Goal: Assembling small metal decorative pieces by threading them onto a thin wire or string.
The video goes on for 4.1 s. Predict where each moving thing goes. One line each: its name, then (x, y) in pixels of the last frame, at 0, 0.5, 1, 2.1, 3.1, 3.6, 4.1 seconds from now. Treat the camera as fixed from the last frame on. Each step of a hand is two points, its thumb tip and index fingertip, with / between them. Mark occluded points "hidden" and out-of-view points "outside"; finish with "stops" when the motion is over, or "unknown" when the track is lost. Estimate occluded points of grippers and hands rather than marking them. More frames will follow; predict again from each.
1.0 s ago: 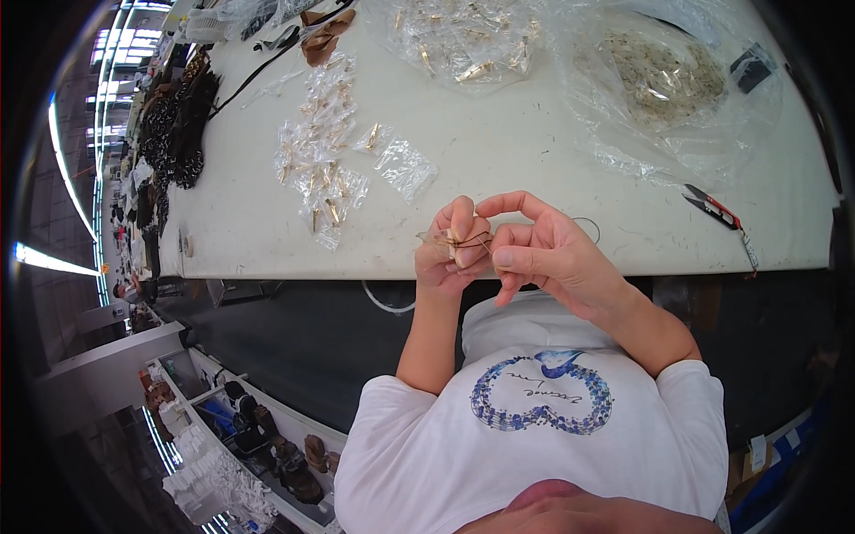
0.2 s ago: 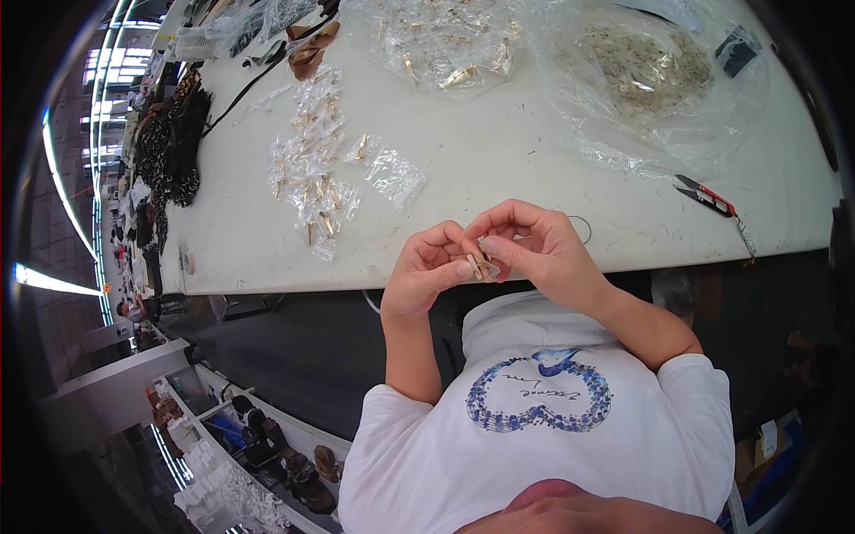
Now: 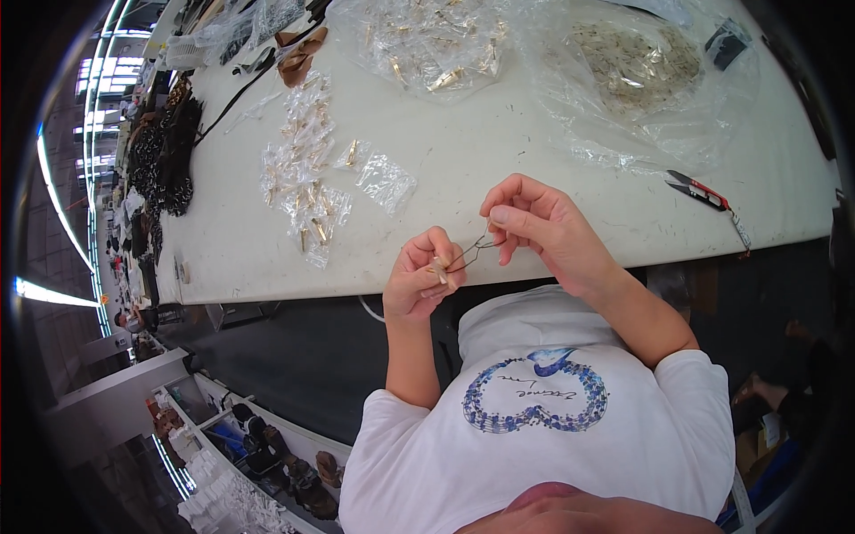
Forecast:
small gold metal ornament: (440, 271) (395, 231) (447, 239) (439, 246) (482, 224) stops
thin dark thread: (477, 247) (573, 210) (621, 213) (585, 175) (587, 174) (589, 175) (535, 190)
left hand: (430, 271)/(438, 262) (391, 238)/(398, 226) (432, 242)/(438, 231) (446, 234)/(442, 237) (468, 233)/(464, 219) (484, 229)/(485, 216) (474, 222)/(474, 214)
right hand: (501, 215)/(489, 211) (790, 176)/(785, 159) (817, 182)/(812, 196) (488, 238)/(481, 230) (505, 216)/(491, 200) (496, 233)/(494, 226) (598, 132)/(582, 131)

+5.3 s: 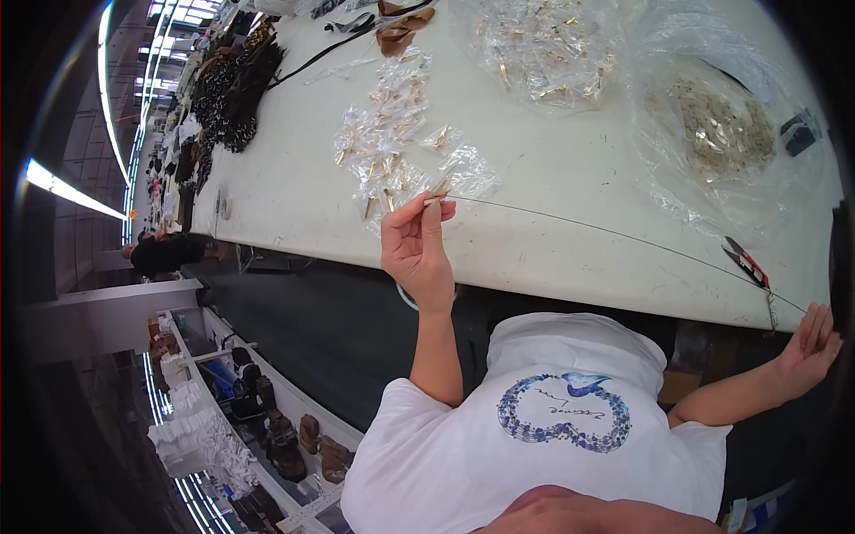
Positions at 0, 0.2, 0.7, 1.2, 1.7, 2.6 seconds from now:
small gold metal ornament: (437, 196) (435, 196) (485, 198) (532, 213) (539, 220) (543, 222)
thin dark thread: (628, 236) (621, 232) (570, 220) (556, 227) stops
left hand: (431, 207)/(424, 200) (429, 205)/(422, 197) (479, 209)/(481, 190) (519, 223)/(514, 208) (530, 230)/(522, 215) (533, 231)/(528, 215)
right hand: (831, 331)/(826, 316) (832, 303)/(831, 289) (608, 233)/(603, 226) (560, 247)/(563, 199) (560, 247)/(563, 198) (559, 246)/(563, 209)

